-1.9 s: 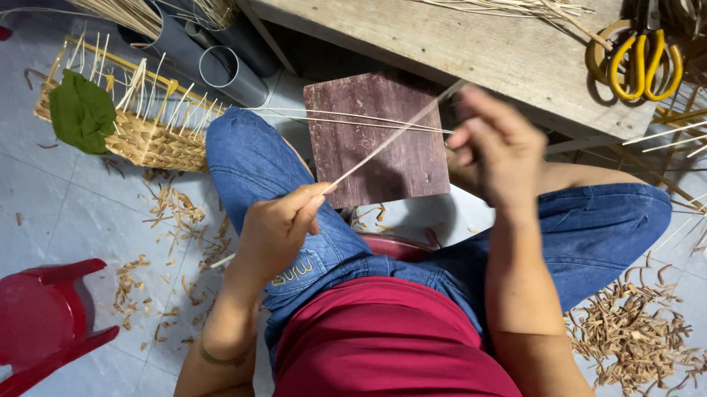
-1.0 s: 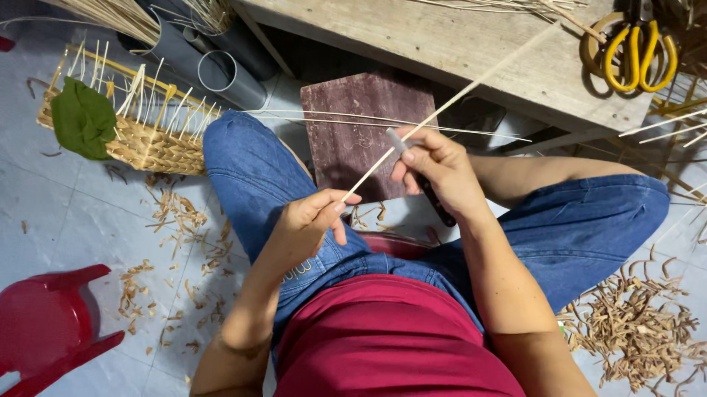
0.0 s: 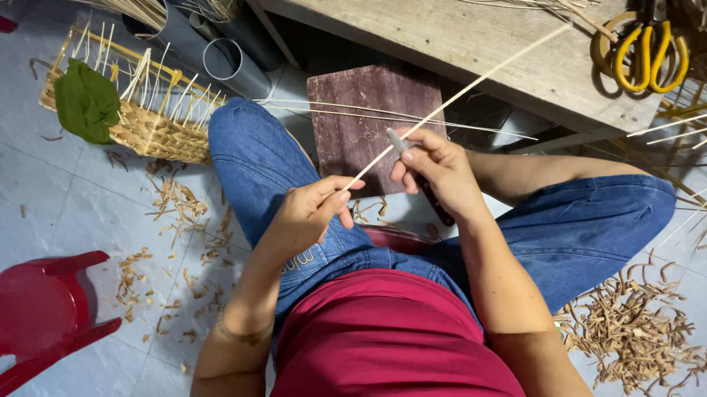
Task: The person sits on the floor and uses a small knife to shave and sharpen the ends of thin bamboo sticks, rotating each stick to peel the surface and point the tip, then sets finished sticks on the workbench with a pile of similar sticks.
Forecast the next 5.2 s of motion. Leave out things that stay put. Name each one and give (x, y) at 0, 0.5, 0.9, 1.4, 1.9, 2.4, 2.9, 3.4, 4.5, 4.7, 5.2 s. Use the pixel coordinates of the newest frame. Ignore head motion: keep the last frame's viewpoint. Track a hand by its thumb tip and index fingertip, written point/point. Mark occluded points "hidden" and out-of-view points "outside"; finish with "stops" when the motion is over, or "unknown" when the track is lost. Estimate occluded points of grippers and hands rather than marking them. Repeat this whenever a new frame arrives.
thin bamboo stick: (387, 152) (302, 149) (35, 178) (334, 156) (385, 149) (367, 166) (358, 185) (349, 196) (378, 157) (366, 171) (342, 194)
small black-handled knife: (421, 179) (558, 139) (484, 146) (406, 192) (405, 187) (419, 169) (460, 149) (498, 139) (425, 169) (450, 157) (506, 141)
left hand: (344, 194)/(359, 185) (287, 175)/(302, 169) outside (329, 159)/(332, 150) (346, 168)/(352, 157) (328, 205)/(337, 208) (315, 218)/(324, 224) (309, 223)/(318, 228) (325, 205)/(335, 206) (317, 209)/(326, 211) (303, 217)/(312, 218)
right hand: (412, 150)/(401, 134) (584, 96)/(581, 81) (488, 113)/(477, 98) (396, 179)/(380, 147) (391, 169)/(378, 149) (406, 150)/(399, 126) (454, 122)/(451, 100) (501, 107)/(502, 92) (414, 147)/(406, 127) (443, 130)/(437, 110) (517, 107)/(515, 92)

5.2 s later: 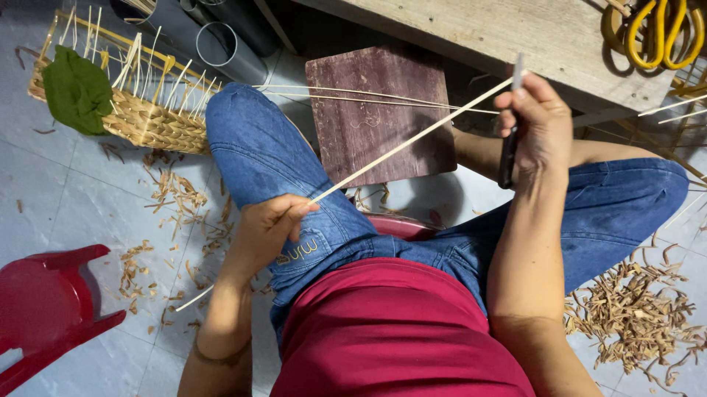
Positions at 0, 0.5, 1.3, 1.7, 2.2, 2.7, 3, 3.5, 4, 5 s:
thin bamboo stick: (345, 182) (358, 153) (352, 174) (350, 160) (362, 154) (337, 175) (346, 170) (347, 162) (354, 163) (357, 169)
small black-handled knife: (511, 124) (406, 176) (523, 124) (446, 155) (421, 166) (431, 157) (441, 148) (480, 137) (448, 141) (432, 159)
left hand: (305, 206)/(315, 207) (327, 187)/(337, 187) (313, 199)/(324, 200) (313, 195)/(325, 196) (347, 173)/(355, 166) (344, 171)/(347, 161) (345, 172)/(349, 163) (337, 177)/(343, 169) (342, 178)/(349, 172) (343, 184)/(350, 179)
right hand: (522, 88)/(521, 72) (397, 156)/(385, 128) (536, 86)/(535, 67) (439, 131)/(432, 100) (409, 146)/(399, 123) (418, 148)/(410, 106) (432, 135)/(423, 107) (484, 107)/(501, 67) (444, 114)/(450, 81) (429, 133)/(422, 107)

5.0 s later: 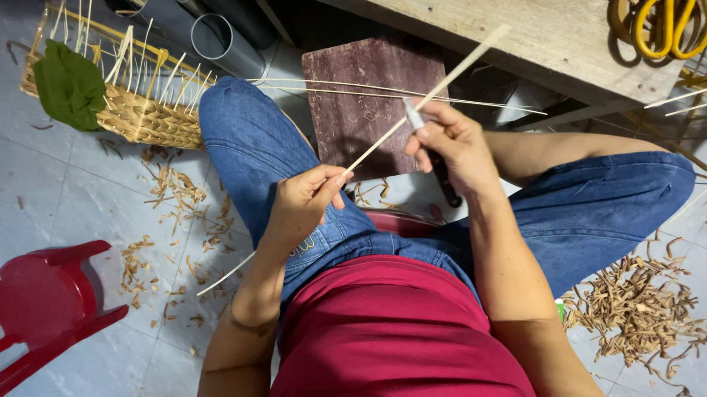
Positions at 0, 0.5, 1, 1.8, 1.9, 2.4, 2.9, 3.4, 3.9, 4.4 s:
thin bamboo stick: (356, 164) (351, 179) (346, 173) (333, 170) (333, 169) (339, 169) (339, 164) (345, 164) (334, 167) (354, 157)
small black-handled knife: (432, 153) (503, 123) (432, 152) (454, 150) (453, 150) (449, 146) (432, 171) (442, 144) (414, 187) (409, 178)
left hand: (342, 179)/(348, 174) (335, 189)/(345, 187) (334, 185)/(343, 182) (323, 179)/(329, 174) (322, 180)/(329, 176) (326, 183)/(334, 179) (326, 180)/(334, 175) (330, 182)/(337, 177) (329, 178)/(336, 172) (339, 178)/(346, 172)
right hand: (429, 127)/(422, 99) (508, 91)/(504, 73) (426, 127)/(418, 101) (446, 132)/(447, 82) (440, 133)/(438, 89) (437, 126)/(439, 92) (423, 163)/(408, 149) (434, 122)/(439, 82) (403, 180)/(382, 168) (392, 166)/(375, 138)

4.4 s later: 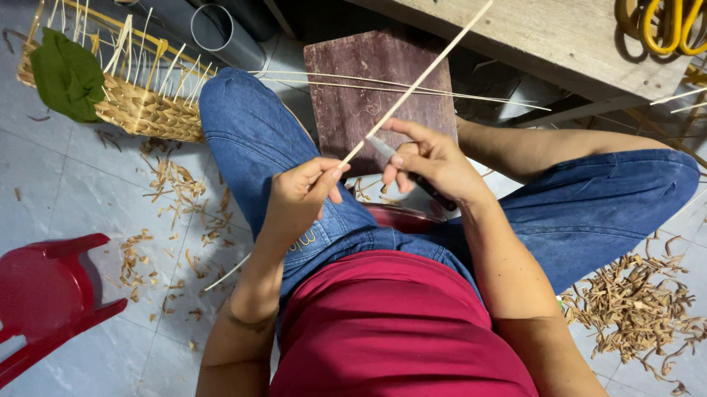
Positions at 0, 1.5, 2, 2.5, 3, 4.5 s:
thin bamboo stick: (356, 151) (372, 150) (354, 164) (362, 150) (361, 144) (397, 134)
small black-handled knife: (411, 173) (431, 148) (525, 118) (400, 172) (503, 121) (465, 132)
right hand: (394, 161)/(377, 133) (420, 125)/(413, 110) (535, 80)/(537, 66) (387, 153)/(374, 133) (506, 92)/(506, 66) (463, 105)/(458, 89)

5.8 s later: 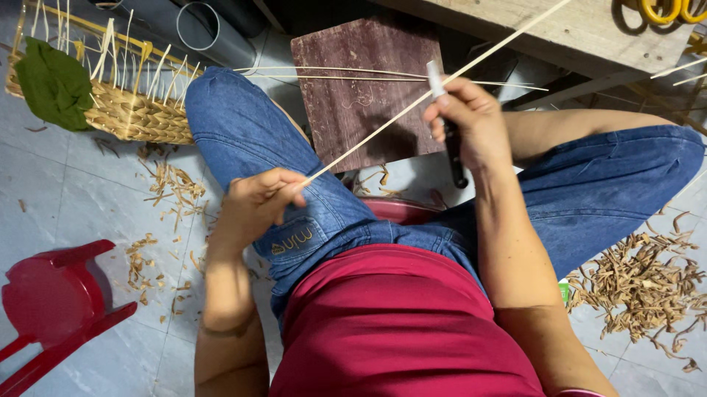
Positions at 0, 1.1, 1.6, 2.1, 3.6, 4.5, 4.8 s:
thin bamboo stick: (387, 126) (228, 108) (275, 144) (343, 138) (340, 161) (343, 167) (338, 170)
small black-handled knife: (447, 126) (465, 139) (403, 160) (426, 147) (425, 144) (402, 161) (427, 142)
left hand: (298, 186)/(305, 182) (241, 119)/(239, 109) (332, 133)/(331, 130) (327, 150)/(322, 139) (327, 176)/(332, 176) (337, 177)/(348, 175) (332, 179)/(343, 179)
right hand: (441, 97)/(435, 87) (462, 121)/(449, 113) (393, 142)/(382, 114) (418, 122)/(408, 100) (418, 118)/(408, 107) (388, 144)/(374, 122) (419, 118)/(410, 96)

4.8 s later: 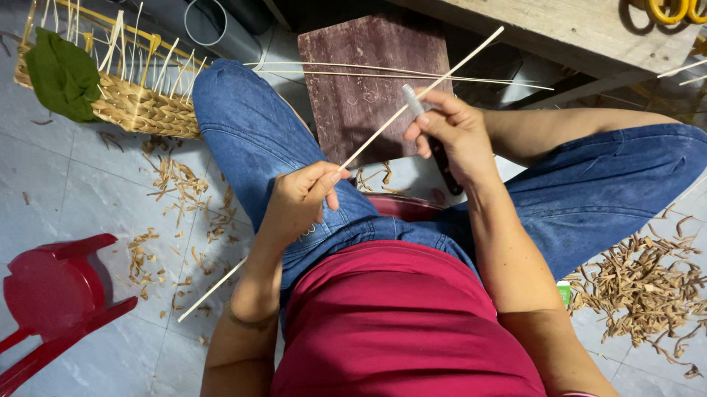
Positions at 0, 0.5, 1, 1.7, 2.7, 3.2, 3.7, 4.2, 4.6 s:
thin bamboo stick: (342, 167) (332, 167) (348, 157) (350, 166) (424, 110) (419, 114) (402, 99) (422, 90) (447, 98)
small black-handled knife: (432, 140) (514, 106) (431, 143) (480, 118) (469, 124) (464, 127) (460, 132) (433, 136) (497, 103)
left hand: (336, 175)/(347, 175) (327, 175)/(338, 175) (333, 174)/(343, 167) (335, 177)/(347, 173) (362, 161)/(369, 159) (340, 172)/(351, 168) (354, 150)/(362, 148) (375, 138)/(378, 137) (356, 162)/(365, 162)
right hand: (424, 116)/(415, 94) (512, 74)/(516, 45) (422, 120)/(414, 96) (478, 89)/(472, 75) (459, 97)/(451, 82) (459, 101)/(451, 89) (451, 111)/(442, 84) (421, 112)/(409, 96) (497, 76)/(490, 67)

